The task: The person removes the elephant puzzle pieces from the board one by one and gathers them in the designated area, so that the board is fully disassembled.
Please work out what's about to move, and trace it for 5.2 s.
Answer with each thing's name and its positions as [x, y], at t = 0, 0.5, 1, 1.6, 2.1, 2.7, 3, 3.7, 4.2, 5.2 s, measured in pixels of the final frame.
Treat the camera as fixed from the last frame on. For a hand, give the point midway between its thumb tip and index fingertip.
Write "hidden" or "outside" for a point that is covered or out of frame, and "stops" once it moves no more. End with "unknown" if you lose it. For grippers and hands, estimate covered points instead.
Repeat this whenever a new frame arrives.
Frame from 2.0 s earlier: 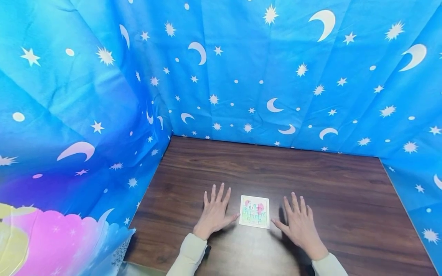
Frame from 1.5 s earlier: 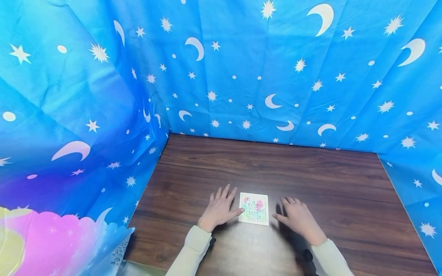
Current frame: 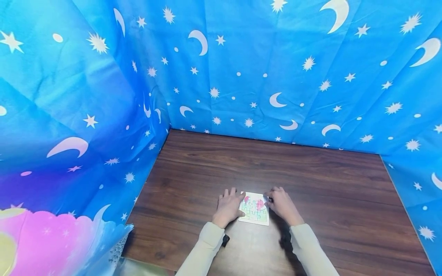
pink and white corner puzzle piece: [261, 202] [261, 202] [261, 202] [261, 202] [262, 201] [262, 202] [261, 202] [263, 202] [277, 203] [300, 207]
right hand: [268, 199] [268, 201] [269, 202] [268, 201] [267, 201] [268, 202] [267, 202] [269, 204] [282, 205] [305, 209]

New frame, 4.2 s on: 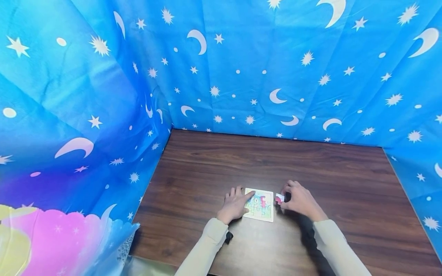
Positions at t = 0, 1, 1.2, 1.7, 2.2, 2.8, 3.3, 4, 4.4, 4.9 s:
pink and white corner puzzle piece: [280, 199] [302, 202] [304, 202] [312, 205] stops
right hand: [285, 200] [308, 203] [309, 204] [315, 207] [317, 203] [279, 196] [265, 199] stops

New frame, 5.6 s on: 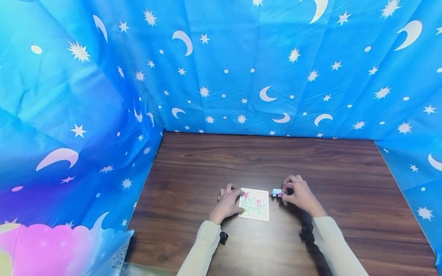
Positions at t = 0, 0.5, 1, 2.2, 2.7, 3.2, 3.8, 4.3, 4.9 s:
light blue and pink edge puzzle piece: [277, 192] [292, 197] stops
yellow and red corner puzzle piece: [247, 195] [247, 195] [247, 195] [247, 195] [247, 195] [247, 195] [253, 193] [272, 192] [276, 194]
right hand: [286, 195] [301, 198] [302, 199] [252, 197] [252, 199] [251, 199] [259, 196] [278, 194] [283, 197]

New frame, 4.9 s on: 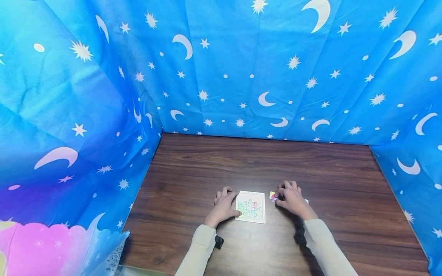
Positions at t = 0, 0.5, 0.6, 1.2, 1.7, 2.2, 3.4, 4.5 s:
right hand: [280, 200] [273, 201] [269, 203] [264, 207] stops

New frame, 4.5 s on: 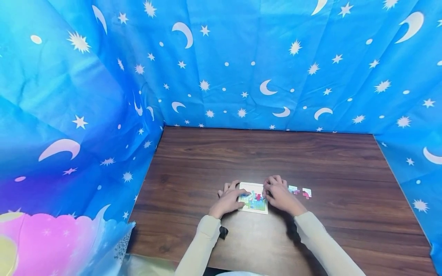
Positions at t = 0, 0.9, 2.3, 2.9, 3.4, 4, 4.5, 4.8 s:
pink, blue and green edge puzzle piece: [260, 197] [260, 198] [298, 203] [309, 206] stops
right hand: [268, 196] [267, 197] [308, 201] [316, 202] [306, 199] [268, 204] [257, 201] [257, 201]

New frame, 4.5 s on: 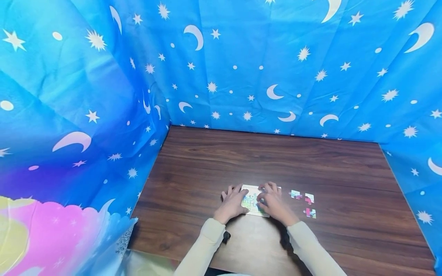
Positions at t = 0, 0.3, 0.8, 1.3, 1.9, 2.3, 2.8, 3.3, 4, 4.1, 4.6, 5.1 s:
pale blue four-tabbed puzzle piece: [255, 200] [255, 200] [255, 200] [255, 199] [266, 202] [285, 203] [294, 208] stops
right hand: [260, 203] [260, 203] [260, 203] [261, 203] [273, 203] [292, 207] [301, 213] [288, 206] [255, 200] stops

